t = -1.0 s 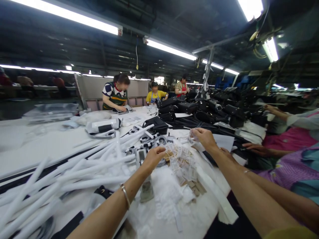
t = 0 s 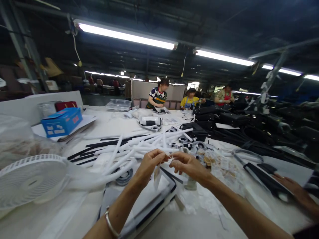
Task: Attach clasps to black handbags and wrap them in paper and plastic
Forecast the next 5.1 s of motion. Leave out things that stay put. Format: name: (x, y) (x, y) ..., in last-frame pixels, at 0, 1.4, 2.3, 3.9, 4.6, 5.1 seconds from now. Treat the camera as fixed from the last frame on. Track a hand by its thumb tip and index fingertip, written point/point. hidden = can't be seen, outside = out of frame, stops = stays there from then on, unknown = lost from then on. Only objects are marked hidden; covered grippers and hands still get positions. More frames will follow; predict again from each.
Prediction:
black handbag with gray and white wrapping: (151, 122) (151, 122) (151, 122) (146, 123) (149, 138) (144, 150)
brown hang tag with small clear packet: (159, 173) (157, 144) (160, 136) (170, 135) (178, 131) (138, 143)
left hand: (167, 154)/(168, 159) (155, 148)/(155, 149) (161, 131)/(162, 133) (146, 126)/(144, 126) (134, 129)/(135, 130) (127, 148)/(122, 147)
right hand: (172, 163)/(168, 160) (163, 136)/(166, 138) (169, 124)/(171, 126) (172, 128)/(173, 128) (179, 119)/(179, 118) (135, 141)/(133, 143)

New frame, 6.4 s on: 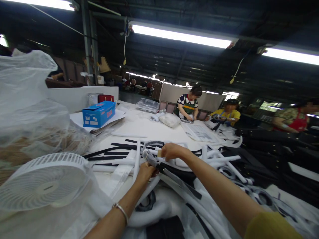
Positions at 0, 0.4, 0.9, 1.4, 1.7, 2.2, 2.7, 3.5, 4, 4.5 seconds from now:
black handbag with gray and white wrapping: (177, 171) (176, 172) (174, 172) (175, 171) (179, 161) (177, 160) (178, 161) (174, 158) (175, 162) (181, 160)
brown hang tag with small clear packet: (159, 153) (162, 158) (162, 157) (162, 153) (154, 161) (152, 166) (151, 165) (147, 166) (157, 181) (156, 171)
left hand: (159, 164)/(157, 166) (158, 170)/(153, 171) (159, 169)/(154, 172) (157, 167)/(155, 175) (158, 164)/(156, 169) (150, 163)/(149, 163) (153, 167)/(151, 167) (142, 166)/(140, 168) (158, 189)/(151, 193) (152, 190)/(153, 186)
right hand: (168, 161)/(162, 158) (168, 161)/(164, 161) (167, 166)/(162, 156) (164, 158)/(167, 143) (161, 162)/(156, 161) (155, 165)/(153, 167) (151, 167)/(152, 167) (172, 166)/(165, 160) (190, 159)/(190, 168) (190, 155)/(187, 156)

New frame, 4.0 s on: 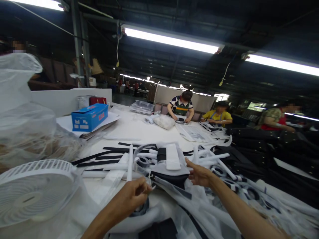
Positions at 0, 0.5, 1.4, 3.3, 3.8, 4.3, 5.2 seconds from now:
black handbag with gray and white wrapping: (168, 163) (175, 161) (154, 135) stops
brown hang tag with small clear packet: (149, 183) (149, 174) hidden hidden hidden hidden hidden
left hand: (149, 192)/(143, 196) (144, 193)/(146, 190) (141, 192)/(143, 189) outside outside unknown
right hand: (183, 159)/(183, 169) (182, 156)/(180, 157) (169, 185)/(165, 178) unknown

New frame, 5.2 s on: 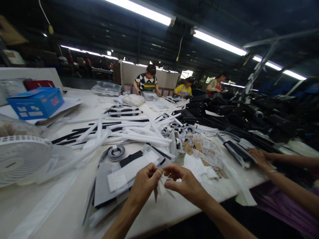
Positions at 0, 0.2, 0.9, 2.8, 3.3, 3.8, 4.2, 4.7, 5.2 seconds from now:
black handbag with gray and white wrapping: (127, 175) (127, 175) (127, 175) (127, 175) (128, 177) (133, 177) (132, 180) (124, 180) (123, 181)
brown hang tag with small clear packet: (158, 188) (159, 189) (162, 189) (126, 182) (119, 168) (120, 167) (120, 166) (102, 165) (103, 169)
left hand: (162, 169)/(159, 177) (162, 171)/(158, 177) (164, 188)/(167, 184) unknown
right hand: (165, 185)/(162, 171) (161, 186)/(159, 179) (164, 180)/(165, 183) (110, 167)/(110, 170) (103, 165)/(102, 166) unknown

